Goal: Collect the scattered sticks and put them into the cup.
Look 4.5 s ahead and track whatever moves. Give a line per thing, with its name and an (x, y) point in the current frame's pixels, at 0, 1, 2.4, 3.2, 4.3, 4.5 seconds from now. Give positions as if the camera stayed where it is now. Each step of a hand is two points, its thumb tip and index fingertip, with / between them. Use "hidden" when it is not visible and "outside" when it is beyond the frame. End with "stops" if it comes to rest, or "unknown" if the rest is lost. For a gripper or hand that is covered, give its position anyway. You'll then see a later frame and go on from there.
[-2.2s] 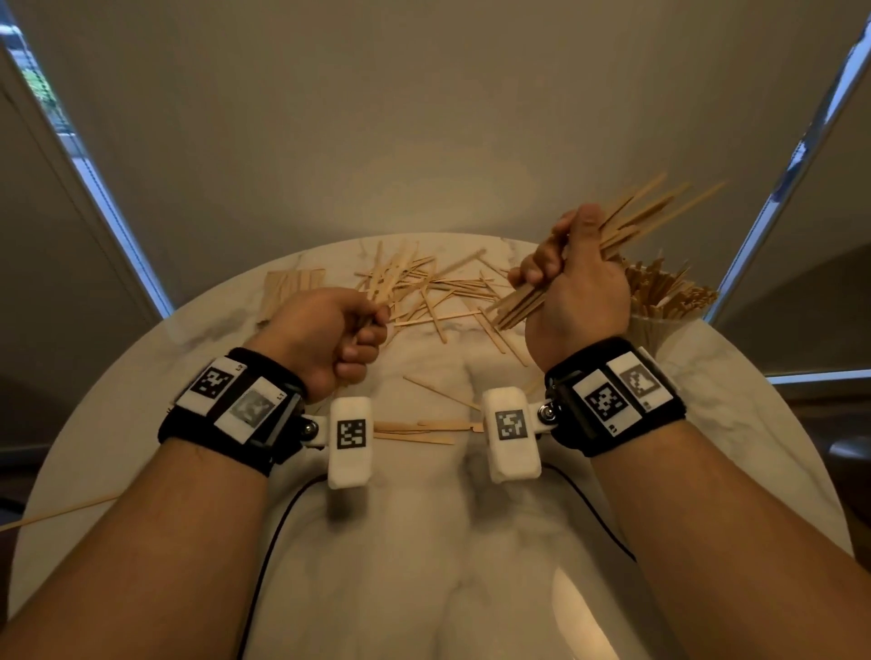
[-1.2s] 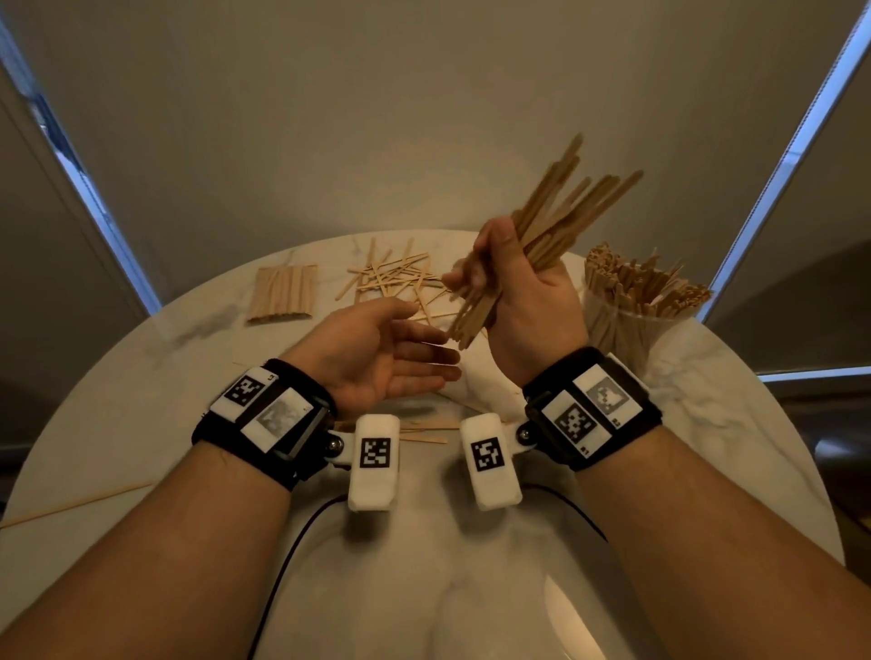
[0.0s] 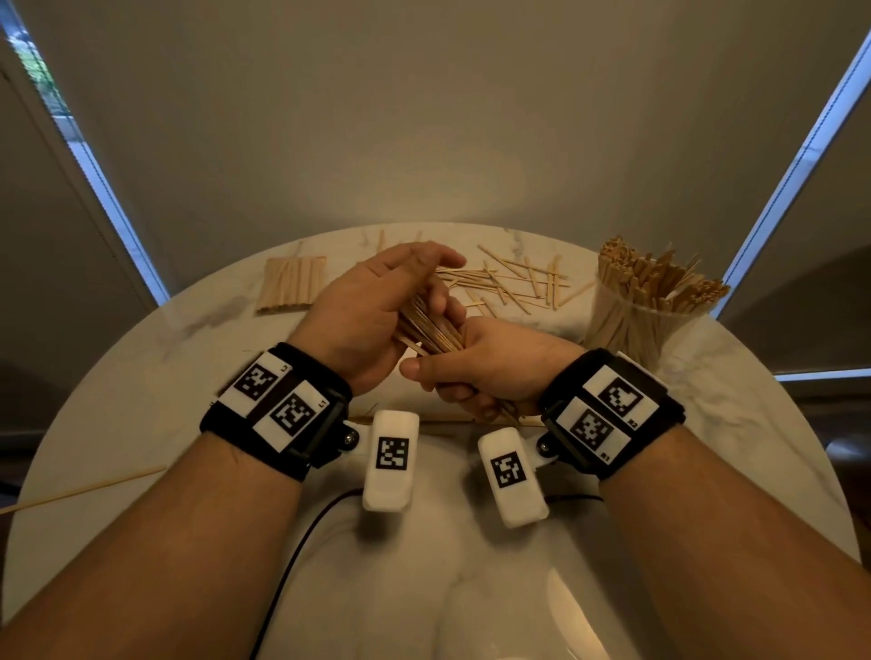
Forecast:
bundle of wooden stir sticks: (442, 340) (425, 325) (450, 283) (455, 281) (695, 256) (678, 285)
left hand: (431, 250)/(457, 264) (420, 280)/(407, 300) (434, 255)/(422, 270) (427, 250)/(429, 278) (642, 291)/(641, 281) (641, 295)/(648, 269)
right hand: (402, 369)/(431, 385) (425, 348)/(413, 333) (467, 251)/(481, 267) (459, 241)/(475, 263) (671, 165)/(696, 174) (665, 180)/(660, 224)

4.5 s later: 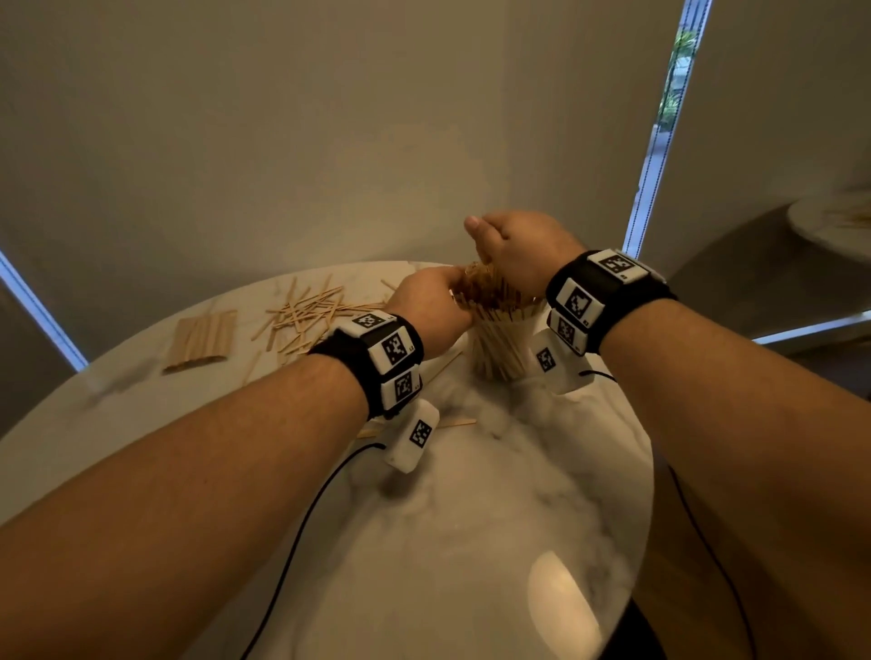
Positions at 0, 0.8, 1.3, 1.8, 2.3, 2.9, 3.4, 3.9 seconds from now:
bunch of wooden stir sticks: (310, 316) (310, 316) (310, 316) (310, 316) (333, 311) (319, 334) (326, 348) (340, 362)
small bunch of wooden stir sticks: (449, 423) (449, 423) (449, 423) (323, 441) stops
left hand: (476, 308)/(481, 287) (390, 339)/(401, 327) (187, 459)/(164, 429) (260, 430)/(260, 419) (314, 308)/(299, 299) (298, 312)/(287, 300) (309, 317)/(294, 323) (297, 309)/(291, 310)
right hand: (468, 218)/(479, 250) (453, 290)/(453, 263) (342, 267)/(350, 223) (398, 318)/(409, 305) (395, 319)/(401, 309) (346, 320)/(346, 310) (337, 328)/(332, 323) (329, 323)/(312, 321)

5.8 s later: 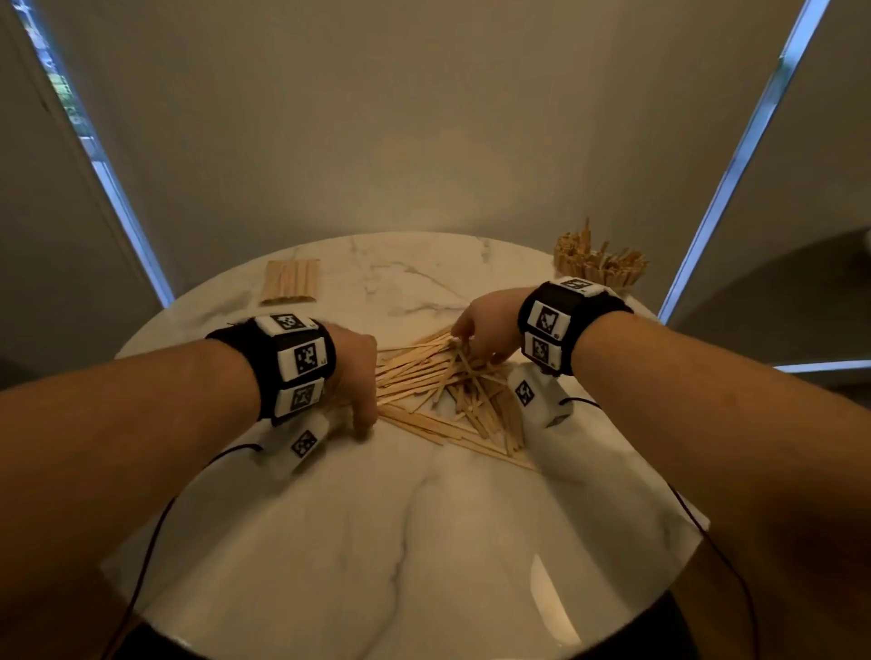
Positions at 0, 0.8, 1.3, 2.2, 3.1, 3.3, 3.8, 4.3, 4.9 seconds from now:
bunch of wooden stir sticks: (429, 372) (424, 354) (407, 360) (408, 314) (416, 246) (405, 234) (402, 241) (384, 262) (392, 270)
small bunch of wooden stir sticks: (449, 429) (442, 407) stops
left hand: (366, 438)/(359, 377) (381, 391)/(363, 364) (393, 372)/(376, 361) (405, 321)/(384, 336) (394, 283)/(403, 301) (406, 269)/(402, 277) (407, 234)/(419, 270) (409, 252)/(411, 273) (405, 292)/(419, 293)
right hand: (477, 352)/(458, 335) (465, 379)/(449, 331) (436, 348)/(415, 335) (414, 322)/(429, 311) (443, 231)/(434, 245) (457, 223)/(447, 235) (429, 250)/(430, 271) (463, 206)/(456, 229) (514, 208)/(493, 217)

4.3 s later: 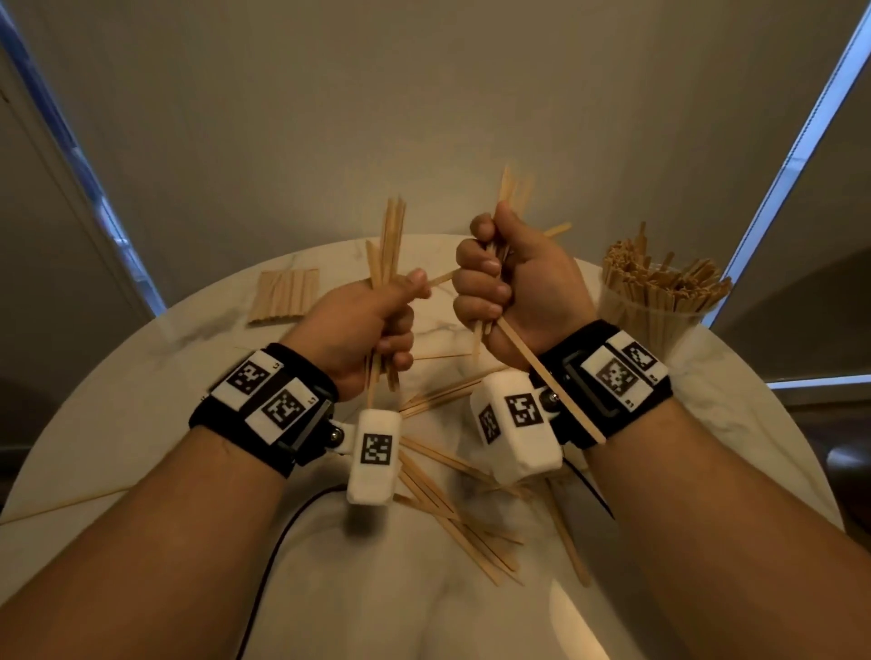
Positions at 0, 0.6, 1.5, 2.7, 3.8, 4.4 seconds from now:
bunch of wooden stir sticks: (388, 286) (399, 293) (438, 277) (475, 277) (486, 267) (419, 334)
left hand: (421, 269)/(424, 295) (416, 319)/(433, 321) (453, 305)/(432, 337) (414, 308)/(425, 319) (425, 294)/(470, 345) (366, 211)/(427, 245)
right hand: (491, 210)/(483, 241) (554, 211)/(526, 223) (430, 252)/(413, 284) (428, 259)/(429, 273) (439, 237)/(457, 287) (384, 371)/(436, 376)

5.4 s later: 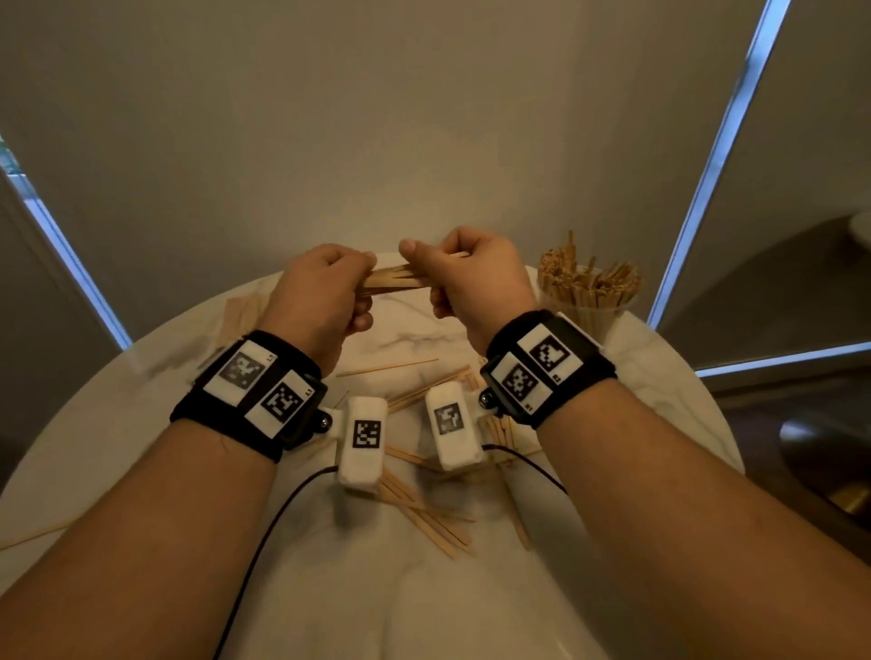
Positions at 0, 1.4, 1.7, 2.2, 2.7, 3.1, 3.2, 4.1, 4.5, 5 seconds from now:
small bunch of wooden stir sticks: (435, 487) (435, 487) (435, 487) (423, 468) (416, 469) (389, 475) (381, 475) (400, 484) (401, 505) (419, 506)
single wooden stir stick: (33, 538) hidden hidden hidden hidden (261, 544) (325, 520) (326, 540) hidden hidden
left hand: (364, 256)/(369, 266) (522, 296)/(562, 274) (355, 341)/(374, 332) (175, 488)/(167, 453) (94, 509)/(95, 496) (281, 467)/(291, 452) (320, 451)/(332, 438) (372, 435)/(353, 412) (356, 568)/(311, 505) (399, 434)/(376, 419)
right hand: (405, 243)/(437, 265) (553, 264)/(547, 246) (533, 291)/(541, 232) (506, 486)/(486, 415) (498, 464)/(470, 438) (424, 461)/(423, 440) (413, 449)/(411, 426) (456, 420)/(448, 404) (462, 408)/(383, 381) (461, 392)/(417, 369)

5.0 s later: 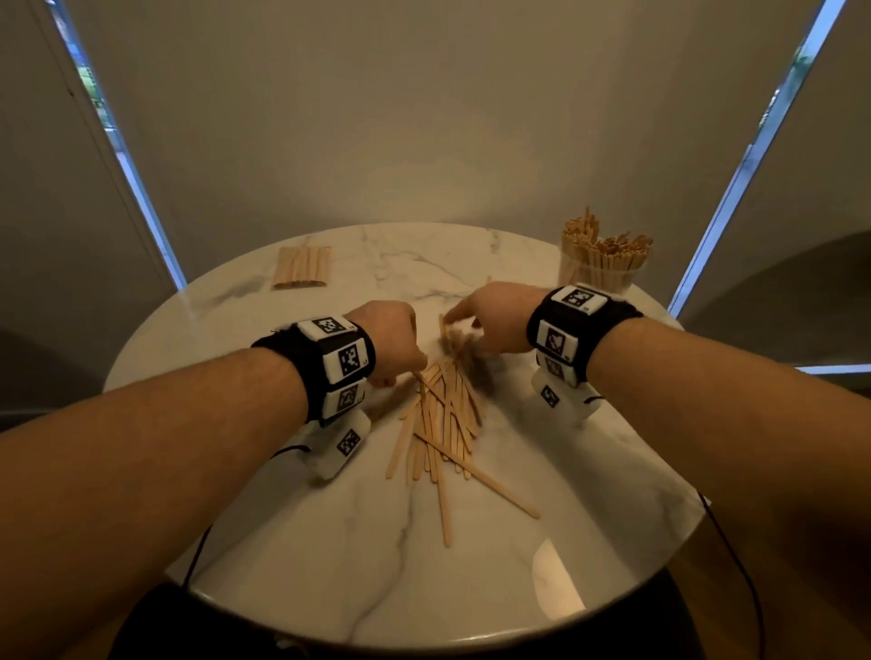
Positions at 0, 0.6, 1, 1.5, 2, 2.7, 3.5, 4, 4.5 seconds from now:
small bunch of wooden stir sticks: (441, 415) (445, 407) (436, 410) (433, 392) (422, 381) (417, 328) (410, 383) (438, 267) (459, 244)
left hand: (427, 362)/(409, 350) (438, 403)/(395, 396) (453, 401)/(411, 392) (429, 423)/(422, 373) (402, 392)/(391, 377) (411, 343)/(384, 352) (375, 384)/(349, 389) (426, 316)/(418, 321) (444, 307)/(443, 306)
right hand: (482, 337)/(446, 316) (515, 376)/(505, 363) (476, 400)/(461, 399) (468, 377)/(440, 362) (459, 385)/(452, 377) (438, 333)/(454, 347) (511, 319)/(499, 321) (447, 225)/(427, 257) (468, 203)/(447, 232)

